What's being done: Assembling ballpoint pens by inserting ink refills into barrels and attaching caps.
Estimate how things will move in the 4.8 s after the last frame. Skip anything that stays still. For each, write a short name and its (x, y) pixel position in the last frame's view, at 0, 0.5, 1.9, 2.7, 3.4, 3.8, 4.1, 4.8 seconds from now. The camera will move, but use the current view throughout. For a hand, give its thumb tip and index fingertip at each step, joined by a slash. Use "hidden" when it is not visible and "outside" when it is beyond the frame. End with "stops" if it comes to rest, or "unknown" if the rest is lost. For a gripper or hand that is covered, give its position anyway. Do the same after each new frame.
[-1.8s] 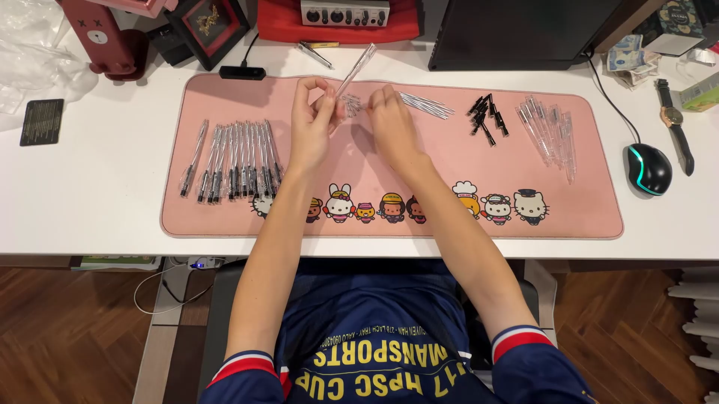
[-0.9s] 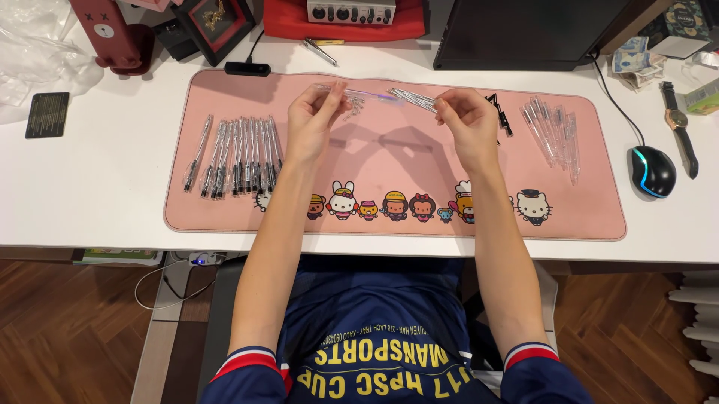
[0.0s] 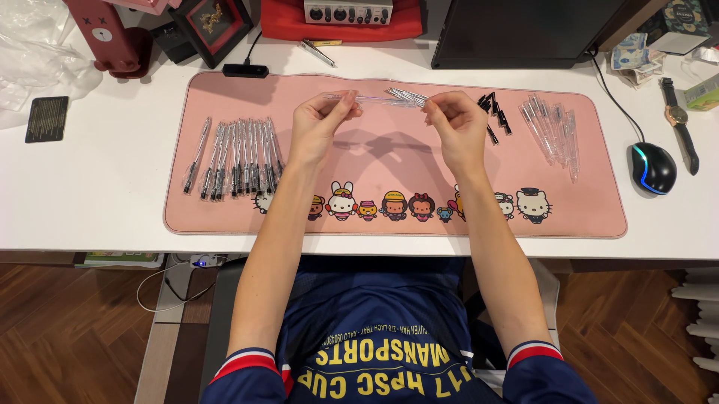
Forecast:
clear pen barrel: (370, 99) (371, 101) (407, 111) (391, 116) (395, 105) stops
left hand: (353, 96)/(353, 92) (356, 98)/(354, 94) (391, 141)/(390, 132) (379, 122)/(379, 111) (366, 109)/(365, 102) (363, 106)/(362, 101) (359, 103)/(358, 96) (357, 102)/(357, 96)
right hand: (427, 103)/(429, 101) (420, 107)/(420, 102) (427, 104)/(429, 81) (434, 98)/(436, 89) (446, 95)/(446, 89) (445, 94)/(443, 89) stops

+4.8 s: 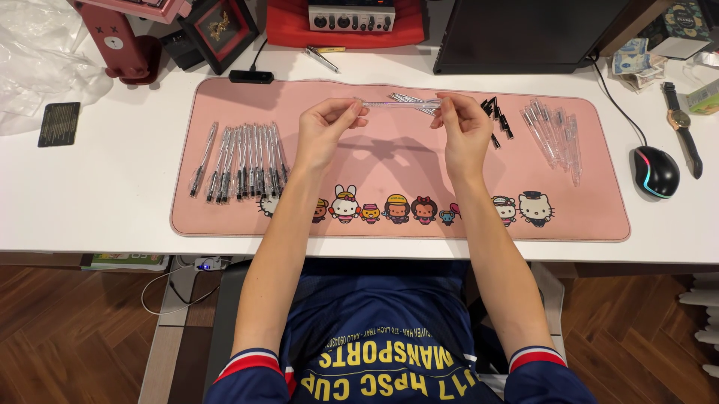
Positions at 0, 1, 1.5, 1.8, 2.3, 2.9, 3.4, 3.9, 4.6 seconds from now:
clear pen barrel: (397, 105) (398, 109) (403, 113) (404, 114) (403, 115) (402, 115) (407, 120) (384, 93) (387, 99)
left hand: (360, 107)/(360, 100) (369, 115)/(367, 107) (379, 125)/(376, 116) (379, 127)/(377, 116) (379, 128)/(377, 116) (378, 129)/(376, 117) (385, 136)/(384, 128) (367, 116)/(366, 109) (370, 117)/(369, 111)
right hand: (446, 100)/(439, 95) (447, 100)/(439, 93) (451, 100)/(442, 92) (452, 99)/(443, 91) (450, 101)/(441, 93) (448, 100)/(439, 94) (438, 106)/(430, 93) (436, 120)/(439, 115) (440, 124)/(443, 119)

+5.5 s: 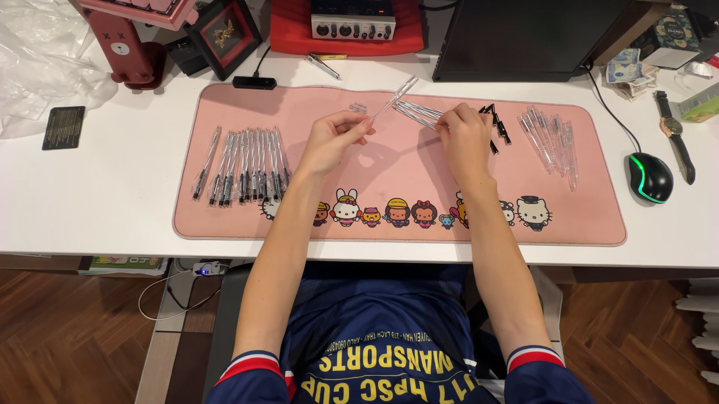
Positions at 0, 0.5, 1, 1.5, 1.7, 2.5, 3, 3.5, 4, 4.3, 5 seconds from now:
clear pen barrel: (389, 103) (388, 104) (370, 111) (369, 107) (369, 108) (369, 107) (376, 110) (382, 113) (386, 114) stops
thin ink refill: (425, 113) (434, 102) (450, 92) (445, 96) (444, 97) (443, 99) (442, 103) (416, 112) (402, 114) (399, 115) (392, 117)
left hand: (371, 123)/(370, 118) (368, 121)/(368, 116) (362, 114)/(362, 109) (354, 108)/(353, 104) (354, 108)/(354, 105) (353, 108)/(352, 102) (359, 111)/(355, 105) (367, 118)/(356, 103) (371, 120)/(360, 103) stops
right hand: (438, 127)/(442, 127) (452, 114)/(450, 110) (487, 94)/(480, 97) (492, 93)/(483, 100) (490, 94)/(482, 99) (487, 94)/(481, 103) (487, 94)/(479, 103) (454, 106)/(452, 109) (440, 110)/(440, 110) (436, 109)/(434, 108) (433, 115)/(422, 117)

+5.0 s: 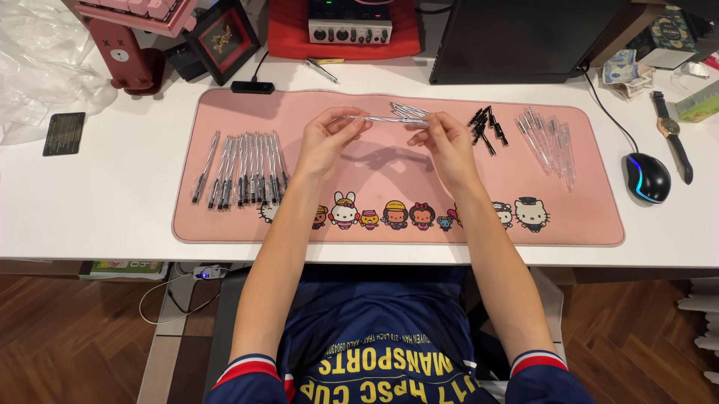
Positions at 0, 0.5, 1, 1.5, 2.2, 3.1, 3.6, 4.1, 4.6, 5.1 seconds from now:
clear pen barrel: (386, 120) (405, 138) (405, 136) (400, 126) (381, 104) stops
thin ink refill: (390, 120) (405, 138) (405, 136) (400, 126) (381, 104) stops
black pen cap: (488, 144) (488, 144) (488, 144) (488, 144) (488, 144) (488, 144) (489, 143) (487, 146) (496, 141) (493, 107)
left hand: (364, 120)/(358, 110) (386, 159)/(387, 141) (386, 155)/(387, 140) (380, 142)/(382, 136) (364, 122)/(369, 121) stops
right hand: (430, 117)/(419, 119) (448, 109)/(423, 128) (445, 111)/(424, 129) (475, 101)/(447, 122) (502, 97)/(471, 118) (491, 142)/(502, 140) (494, 155)/(501, 153) (498, 152)/(505, 153) (504, 153)/(510, 154) (502, 118)/(501, 107)

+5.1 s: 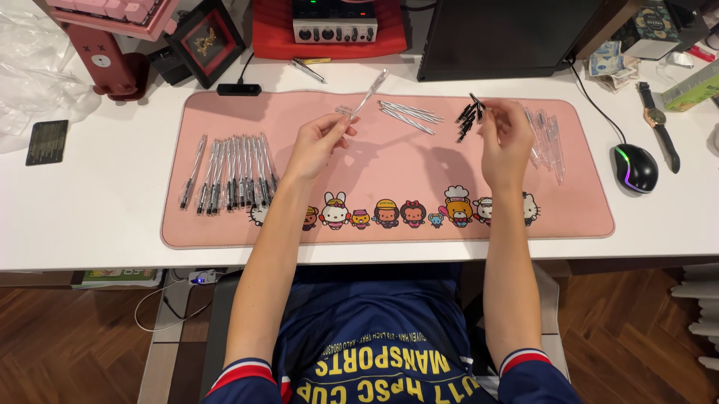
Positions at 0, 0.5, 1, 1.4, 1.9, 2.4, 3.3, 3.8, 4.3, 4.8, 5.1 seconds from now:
clear pen barrel: (364, 100) (376, 114) (379, 121) (380, 121) (382, 122) (382, 124) (381, 130) (381, 129) (377, 124) (380, 124) (386, 128)
thin ink refill: (364, 100) (376, 114) (379, 121) (380, 121) (382, 122) (382, 124) (381, 130) (381, 129) (377, 124) (380, 124) (386, 128)
black pen cap: (477, 102) (434, 97) (433, 109) (430, 114) (428, 115) (421, 118) (408, 126) (410, 124) (411, 122) (415, 122) (420, 121)
left hand: (347, 119)/(353, 118) (354, 128)/(358, 125) (352, 124)/(356, 125) (352, 122)/(357, 125) (353, 124)/(357, 125) (353, 123)/(358, 125) (359, 129)/(362, 130) (359, 128)/(362, 127) (358, 127)/(357, 120) (360, 127)/(361, 121) (367, 132)/(367, 125)
right hand: (489, 113)/(488, 103) (444, 107)/(442, 96) (449, 104)/(450, 102) (446, 106)/(447, 105) (445, 107)/(445, 107) (438, 112)/(440, 111) (422, 122)/(423, 119) (426, 118)/(424, 115) (433, 113)/(424, 115) (438, 114)/(416, 115) (446, 110)/(399, 115)

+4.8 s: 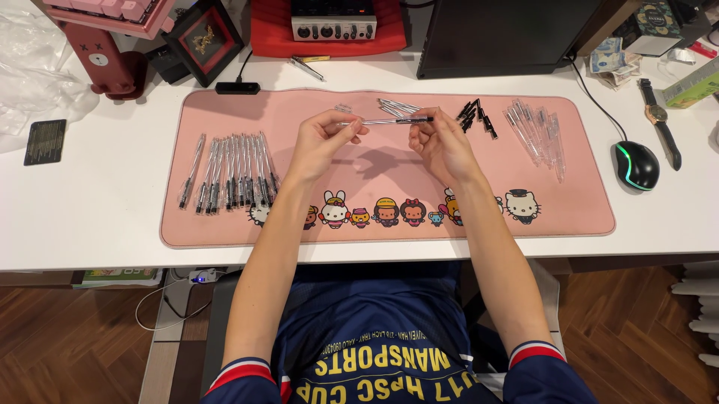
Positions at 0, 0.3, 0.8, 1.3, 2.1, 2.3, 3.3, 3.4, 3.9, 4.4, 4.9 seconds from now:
clear pen barrel: (380, 122) (385, 126) (387, 128) (391, 133) (383, 124) (379, 117) (365, 115) (378, 143) (396, 120) (386, 114) (367, 125)
thin ink refill: (380, 122) (385, 126) (387, 128) (391, 133) (383, 124) (379, 117) (365, 115) (371, 116) (396, 120) (386, 114) (367, 125)
black pen cap: (415, 120) (420, 119) (422, 118) (424, 125) (417, 120) (412, 118) (375, 149) (365, 160) (364, 124) (356, 113) (335, 110)
left hand: (360, 125)/(360, 119) (367, 130)/(366, 123) (375, 136)/(373, 127) (378, 145)/(376, 133) (369, 132)/(367, 120) (359, 121)/(360, 110) (371, 127)/(378, 123) (376, 139)/(386, 137) (367, 131)/(368, 117) (350, 114)/(350, 105) (372, 129)/(369, 123)
right hand: (438, 111)/(416, 113) (446, 108)/(399, 112) (453, 106)/(404, 114) (414, 119)/(396, 125) (421, 116)/(411, 113) (423, 114)/(417, 110) (387, 143)/(381, 142) (400, 134)/(392, 125) (429, 116)/(418, 113) (428, 115)/(421, 112) (398, 140)/(393, 132)

